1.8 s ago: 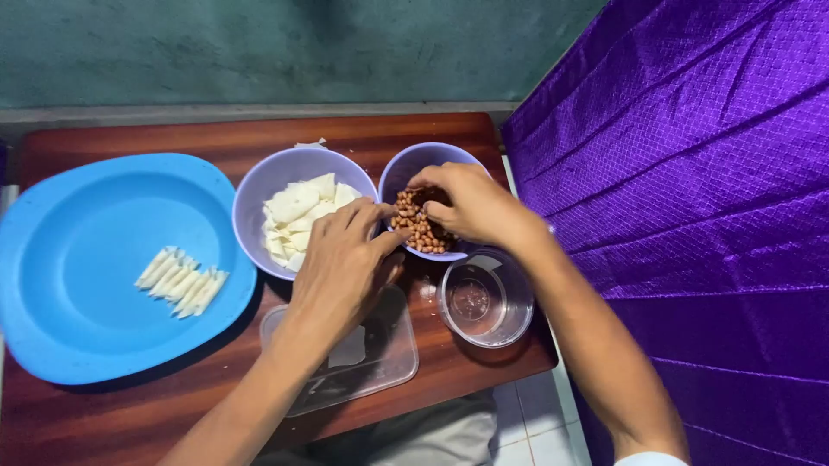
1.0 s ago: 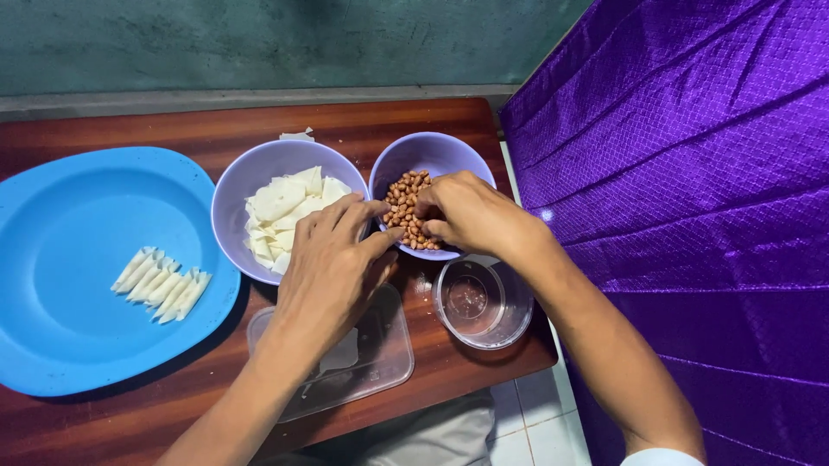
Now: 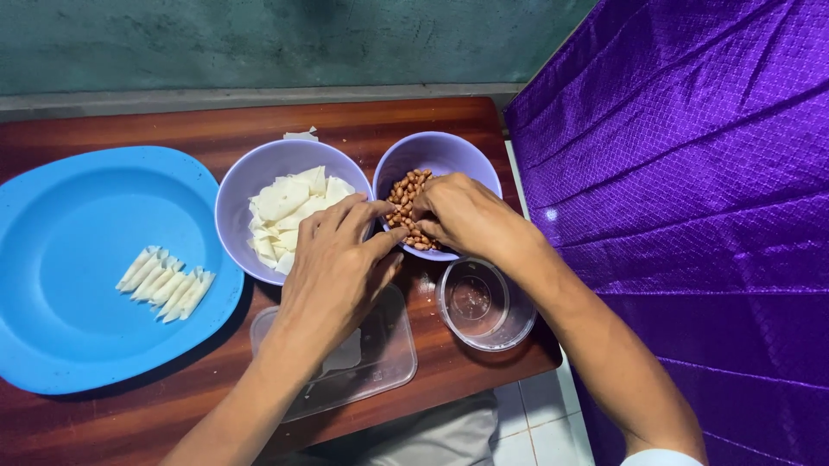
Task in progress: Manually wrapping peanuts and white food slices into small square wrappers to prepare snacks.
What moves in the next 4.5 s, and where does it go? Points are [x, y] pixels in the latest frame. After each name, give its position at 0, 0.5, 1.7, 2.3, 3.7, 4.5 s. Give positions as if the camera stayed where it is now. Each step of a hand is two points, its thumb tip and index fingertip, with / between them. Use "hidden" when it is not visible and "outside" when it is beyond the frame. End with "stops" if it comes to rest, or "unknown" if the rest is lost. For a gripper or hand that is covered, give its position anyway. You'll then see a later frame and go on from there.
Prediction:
pinch of peanuts: hidden [436, 257] [346, 383] hidden hidden hidden
left hand: [396, 258]/[404, 236] [396, 264]/[402, 242] [342, 381]/[340, 376] [342, 384]/[340, 374] [341, 379]/[340, 373] [342, 372]/[342, 369]
right hand: [424, 225]/[427, 221] [444, 268]/[448, 263] [353, 378]/[348, 378] [354, 376]/[345, 376] [348, 379]/[344, 376] [346, 379]/[350, 374]

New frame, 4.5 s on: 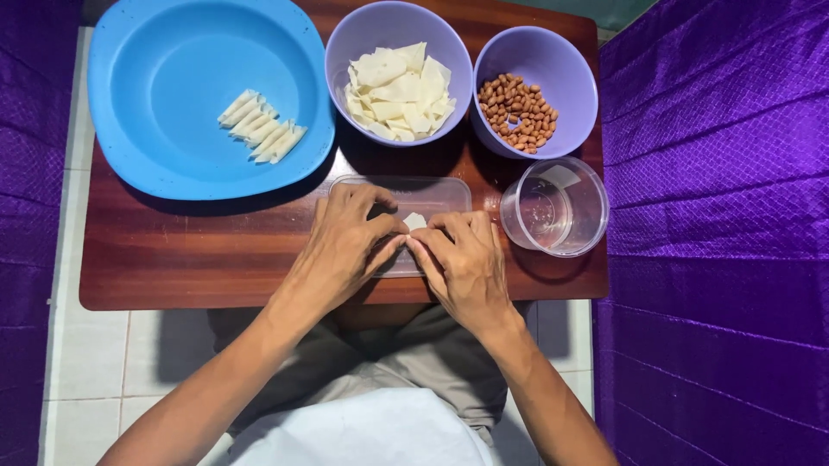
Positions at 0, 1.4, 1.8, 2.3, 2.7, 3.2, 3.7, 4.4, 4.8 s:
small white square wrapper: [414, 224] [421, 231] [420, 232] [406, 223] [412, 233] [422, 240] [484, 223] [486, 223] [493, 230]
left hand: [401, 238]/[400, 237] [379, 214]/[397, 197] [413, 240]/[423, 219] [412, 235]/[406, 230] [422, 247]/[415, 240] [421, 247]/[425, 245] [483, 223]/[485, 226] [485, 223]/[484, 227] [493, 232]/[490, 235]
right hand: [410, 239]/[412, 238] [426, 222]/[409, 240] [422, 223]/[407, 239] [416, 235]/[416, 222] [418, 241]/[424, 227] [433, 239]/[440, 221] [599, 212]/[556, 207] [595, 217]/[549, 211] [530, 254]/[514, 228]

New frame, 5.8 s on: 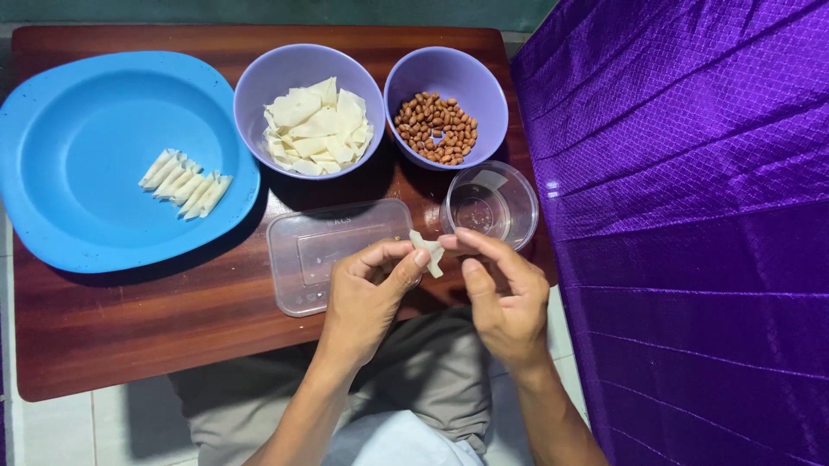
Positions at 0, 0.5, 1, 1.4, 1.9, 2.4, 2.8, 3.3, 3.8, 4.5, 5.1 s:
small white square wrapper: [429, 252] [414, 250] [400, 261] [399, 277] [352, 281] [121, 194] [99, 183] [101, 173] [99, 169] [96, 163] [96, 163]
left hand: [427, 255]/[426, 253] [416, 262]/[412, 258] [416, 281]/[398, 254] [413, 299]/[400, 267] [368, 289]/[358, 272] [40, 196]/[36, 178] [81, 187]/[59, 144] [87, 182]/[72, 138] [145, 143]/[137, 96] [216, 77]/[231, 53] [243, 101]/[252, 75]
right hand: [467, 260]/[454, 231] [434, 277]/[445, 236] [419, 293]/[439, 242] [416, 301]/[431, 247] [369, 286]/[378, 233] [152, 199]/[108, 152] [131, 161]/[72, 140] [135, 147]/[58, 119] [292, 100]/[295, 101] [325, 138]/[309, 110] [303, 126]/[300, 131]

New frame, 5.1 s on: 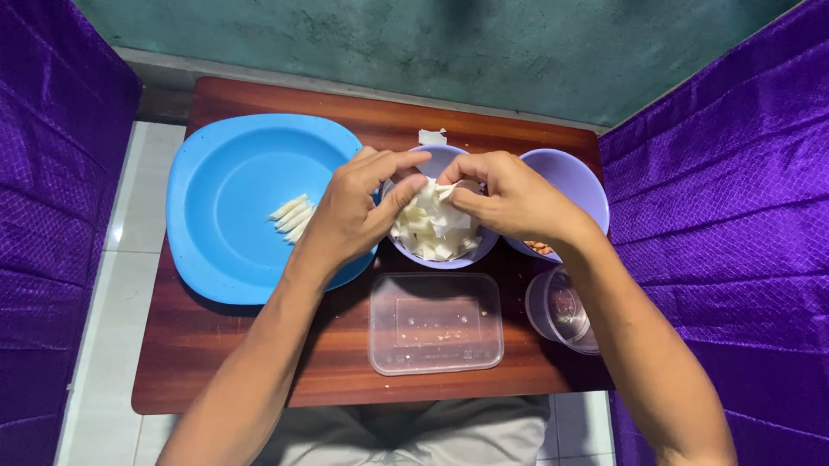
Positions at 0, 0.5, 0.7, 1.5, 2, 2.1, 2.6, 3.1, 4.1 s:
left hand: [420, 179]/[429, 158] [407, 178]/[403, 122] [433, 198]/[440, 165] [418, 175]/[407, 181] [414, 172]/[403, 179] [411, 171]/[402, 181] [418, 183]/[399, 195] [441, 193]/[452, 173] [450, 214]/[450, 217]
right hand: [452, 201]/[445, 204] [467, 190]/[448, 177] [464, 190]/[446, 173] [468, 181]/[459, 152] [433, 211]/[432, 204] [434, 210]/[435, 211] [439, 216]/[429, 198] [487, 206]/[478, 169] [463, 223]/[468, 193]

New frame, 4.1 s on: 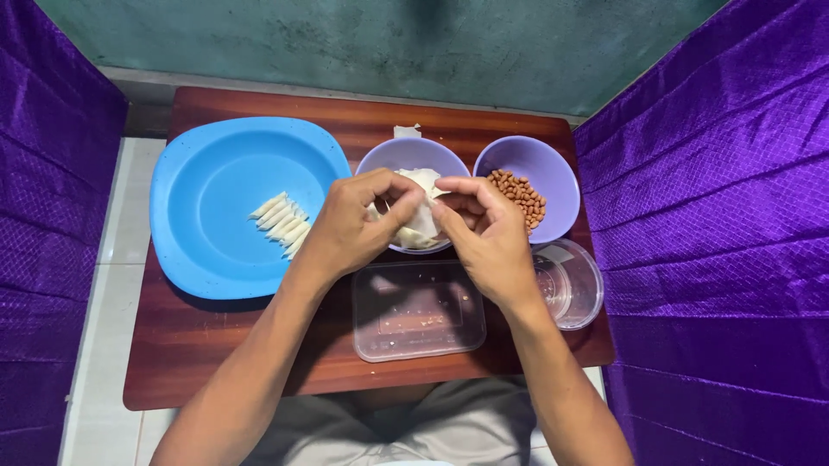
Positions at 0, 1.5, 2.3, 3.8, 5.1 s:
small white square wrapper: [424, 203] [418, 303] [419, 291] [437, 288] [437, 288]
left hand: [419, 200]/[420, 204] [404, 311]/[406, 305] [407, 309]/[405, 300] [478, 227]/[484, 214] [481, 224]/[487, 214]
right hand: [435, 210]/[439, 182] [435, 306]/[427, 296] [414, 310]/[425, 299] [493, 200]/[486, 186] [519, 186]/[516, 187]

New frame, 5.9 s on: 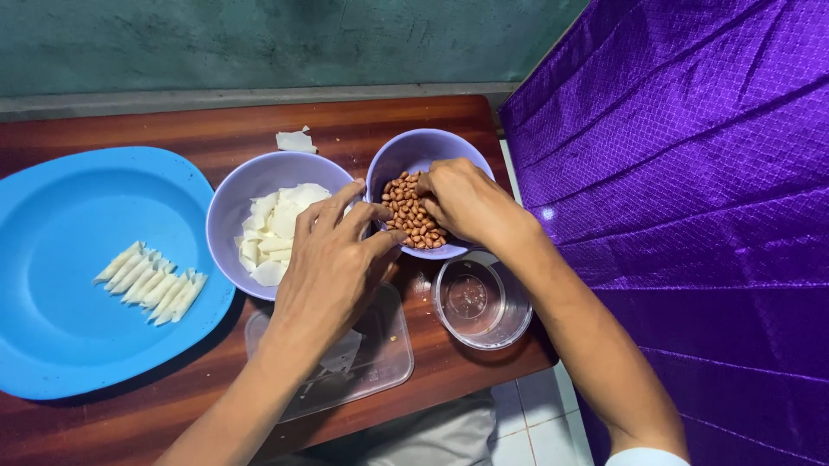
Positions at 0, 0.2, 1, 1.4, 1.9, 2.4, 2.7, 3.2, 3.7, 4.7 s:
small white square wrapper: [342, 352] [342, 352] [342, 352] [343, 349] [342, 351] [339, 346] [339, 347] [338, 343] [332, 348] [324, 348]
left hand: [394, 253]/[401, 241] [394, 251]/[401, 241] [364, 360]/[370, 341] [333, 385]/[337, 380] [332, 381]/[337, 374] [334, 370]/[335, 367] [337, 368]/[334, 367] [334, 365]/[335, 362] [334, 374]/[332, 355] [327, 368]/[323, 361]
right hand: [428, 201]/[431, 203] [430, 205]/[426, 202] [403, 390]/[386, 379] [357, 383]/[348, 374] [353, 376]/[347, 376] [344, 376]/[340, 370] [346, 377]/[340, 378] [341, 369]/[339, 363] [342, 365]/[340, 362] [336, 364]/[334, 356]

